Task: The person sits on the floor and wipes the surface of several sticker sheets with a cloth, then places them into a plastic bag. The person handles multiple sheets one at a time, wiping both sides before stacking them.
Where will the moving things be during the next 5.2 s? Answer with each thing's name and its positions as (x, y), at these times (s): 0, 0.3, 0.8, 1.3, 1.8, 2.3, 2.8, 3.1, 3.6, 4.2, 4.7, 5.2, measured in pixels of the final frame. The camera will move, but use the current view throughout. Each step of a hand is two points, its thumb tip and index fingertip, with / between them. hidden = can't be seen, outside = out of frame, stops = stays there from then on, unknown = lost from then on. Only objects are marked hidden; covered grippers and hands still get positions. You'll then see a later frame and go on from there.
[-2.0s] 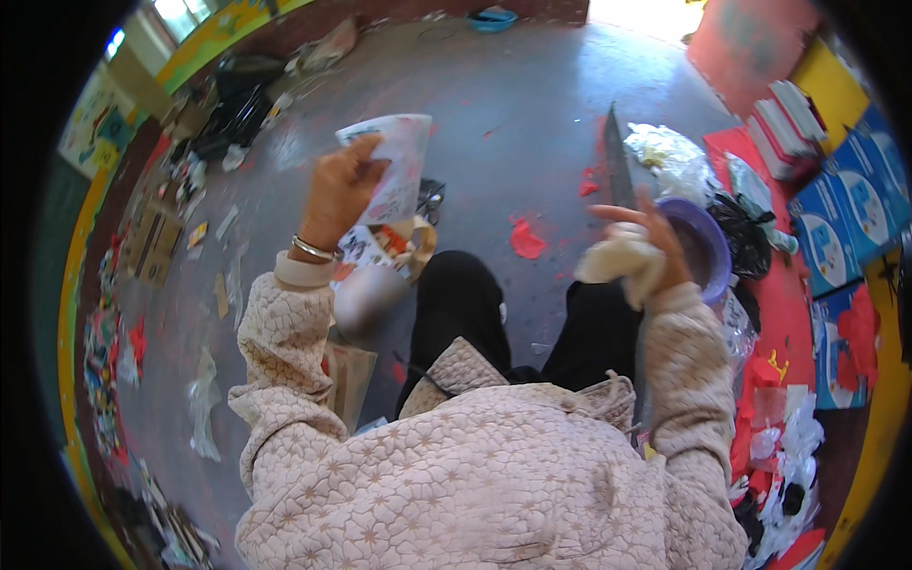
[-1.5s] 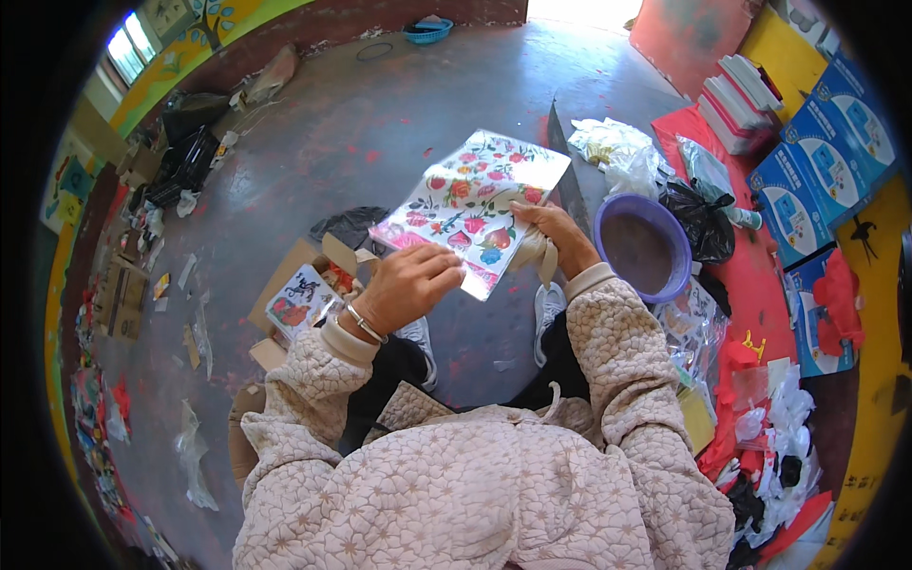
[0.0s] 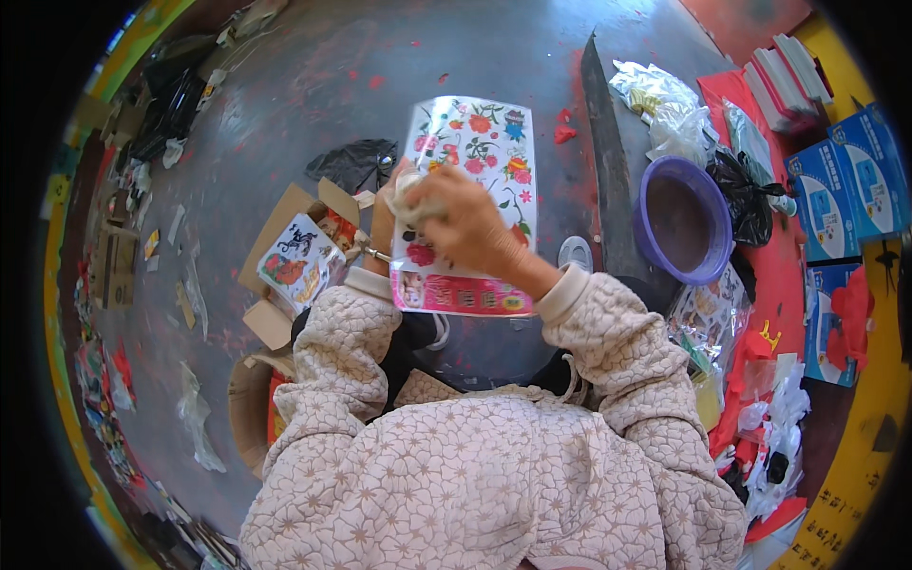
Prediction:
flower sticker sheet: (470, 197) (444, 154) (427, 157) (466, 147) (459, 170) (439, 147) (471, 154) (460, 154) (456, 177) (459, 194) (453, 175) (420, 179)
off-white wiping cloth: (412, 198) (444, 216) (573, 168) (546, 191) (517, 161) (499, 157) (417, 186) (536, 177) (550, 125) (469, 169) (560, 124) (475, 171)
left hand: (397, 164)/(439, 158) (381, 155)/(426, 143) (351, 154)/(391, 136) (382, 173)/(437, 161) (430, 179)/(458, 172) (392, 172)/(427, 156) (412, 182)/(442, 170) (388, 167)/(430, 150) (431, 216)/(449, 202) (463, 198)/(474, 185) (443, 183)/(460, 177) (460, 168)/(489, 175)
right hand: (432, 215)/(419, 199) (467, 221)/(461, 218) (579, 124)/(568, 127) (537, 157)/(536, 158) (518, 146)/(518, 142) (507, 163)/(508, 142) (418, 206)/(424, 197) (550, 162)/(549, 151) (583, 119)/(559, 93) (499, 161)/(507, 148) (563, 130)/(549, 120) (483, 169)/(495, 166)

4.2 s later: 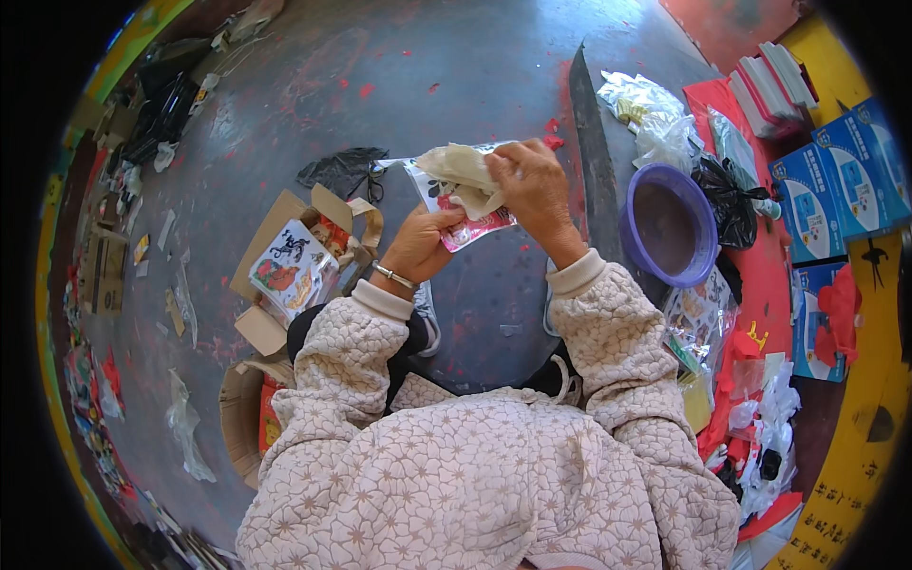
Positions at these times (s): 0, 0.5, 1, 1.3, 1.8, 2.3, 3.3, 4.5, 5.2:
flower sticker sheet: (453, 199) (446, 181) (416, 185) (499, 223) (480, 250) (436, 200) (465, 176) (499, 217) (477, 214)
off-white wiping cloth: (463, 175) (551, 133) (469, 177) (482, 173) (497, 195) (519, 196) (444, 168) (474, 165) (561, 176)
left hand: (458, 204)/(468, 191) (437, 190)/(453, 184) (455, 174)/(482, 182) (464, 189)/(476, 201) (427, 191)/(446, 192) (416, 194)/(420, 201) (384, 167)/(435, 158) (456, 234)/(470, 199) (426, 238)/(452, 194)
right hand: (492, 168)/(500, 155) (554, 138)/(541, 129) (477, 175)/(488, 173) (507, 142)/(502, 156) (537, 137)/(520, 150) (565, 158)/(549, 154) (437, 224)/(421, 192) (442, 200)/(423, 171) (552, 141)/(525, 139)

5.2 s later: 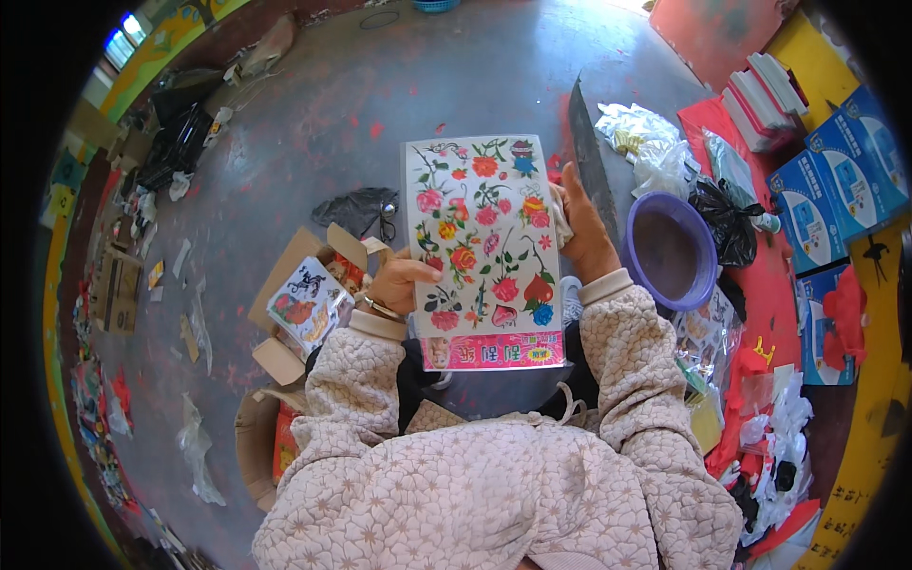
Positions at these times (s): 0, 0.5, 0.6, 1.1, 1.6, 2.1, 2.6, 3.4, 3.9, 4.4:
flower sticker sheet: (483, 252) (477, 253) (475, 255) (459, 261) (462, 260) (465, 254) (443, 238) (463, 256) (500, 288) (502, 271)
off-white wiping cloth: (559, 214) (532, 210) (528, 209) (497, 171) (573, 188) (547, 214) (560, 201) (539, 254) (519, 233) (571, 181)
left hand: (437, 276)/(460, 235) (405, 226)/(437, 208) (413, 222)/(442, 209) (436, 237)/(470, 227) (407, 246)/(433, 218) (397, 240)/(432, 208) (394, 239)/(431, 199) (398, 240)/(436, 213) (478, 281)/(492, 269) (453, 248)/(465, 242)
right hand: (549, 181)/(524, 181) (514, 213)/(504, 211) (511, 211)/(500, 212) (488, 205)/(494, 188) (586, 167)/(578, 169) (550, 184)/(557, 186) (580, 168)/(569, 169) (510, 202)/(501, 201) (513, 269)/(501, 250) (586, 163)/(583, 144)

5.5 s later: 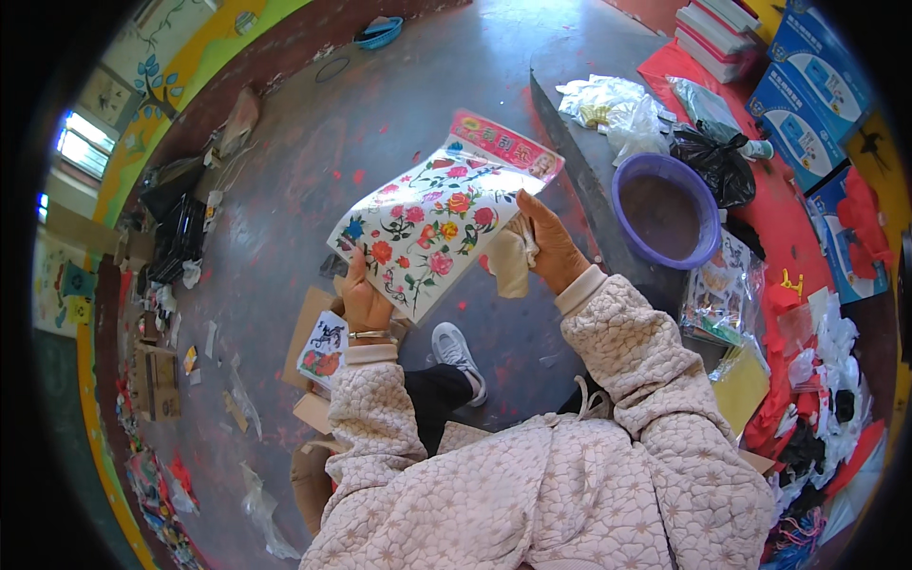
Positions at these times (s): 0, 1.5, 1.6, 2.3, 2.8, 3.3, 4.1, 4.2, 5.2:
flower sticker sheet: (439, 217) (471, 297) (471, 290) (466, 268) (465, 300) (464, 297) (432, 200) (420, 211) (452, 256)
off-white wiping cloth: (510, 254) (449, 235) (454, 227) (508, 191) (552, 185) (527, 185) (521, 221) (513, 232) (497, 180)
left hand: (354, 251)/(375, 229) (407, 257)/(421, 217) (386, 253)/(422, 231) (386, 244)/(428, 232) (432, 279)/(435, 260) (428, 284)/(434, 260) (405, 249)/(411, 213) (406, 247)/(422, 215) (373, 249)/(412, 229)
right hand: (517, 187)/(487, 187) (421, 259)/(414, 248) (424, 259)/(419, 250) (486, 196)/(486, 199) (554, 143)/(552, 147) (526, 160)/(534, 160) (472, 241)/(452, 209) (461, 255)/(439, 220) (503, 179)/(501, 171)

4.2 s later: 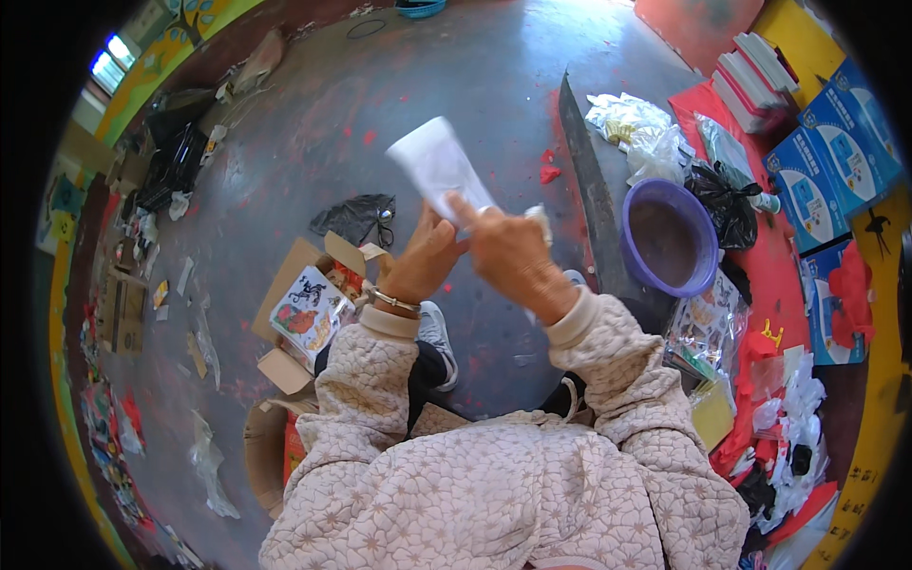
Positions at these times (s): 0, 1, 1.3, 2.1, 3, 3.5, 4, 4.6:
flower sticker sheet: (449, 178) (469, 232) (433, 198) (456, 233) (403, 219) (417, 205) (561, 208) (672, 429)
off-white wiping cloth: (537, 222) (530, 168) (566, 213) (570, 202) (480, 337) (714, 402) (690, 462) hidden
left hand: (430, 211)/(446, 184) (390, 206)/(434, 195) (355, 196)/(398, 180) (430, 236)/(456, 224) (357, 197)/(408, 189) (362, 187)/(393, 175) (529, 176)/(567, 181) (694, 371)/(693, 382)
right hand: (479, 233)/(465, 193) (535, 168)/(534, 160) (556, 169)/(545, 178) (591, 154)/(583, 149) (482, 274)/(480, 273) (731, 384)/(741, 367) (717, 458)/(718, 451) (712, 430)/(759, 414)

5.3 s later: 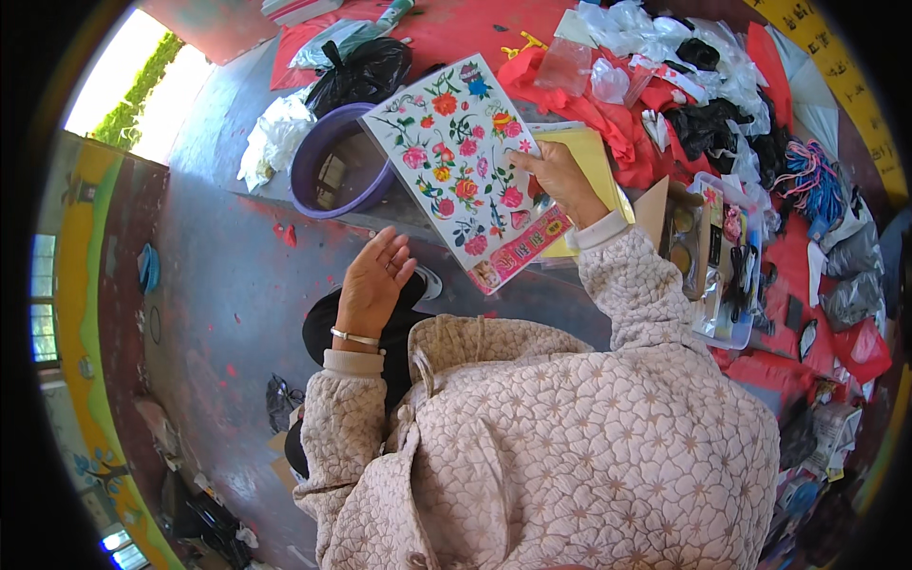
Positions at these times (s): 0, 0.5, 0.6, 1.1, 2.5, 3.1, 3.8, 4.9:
flower sticker sheet: (460, 168) (448, 208) (443, 220) (540, 229) (487, 173) (456, 151) (450, 144) (449, 134)
left hand: (375, 238)/(394, 231) (422, 234)/(438, 227) (421, 240)/(437, 234) (475, 251)/(487, 249) (459, 252)/(473, 254) (454, 258)/(469, 261) (461, 259)/(477, 264) (443, 256)/(455, 254)
right hand: (509, 158)/(508, 161) (483, 186)/(492, 174) (477, 197)/(484, 188) (578, 203)/(567, 203) (521, 162)/(516, 163) (484, 130)/(489, 128) (482, 125)/(487, 126) (472, 187)/(469, 167)

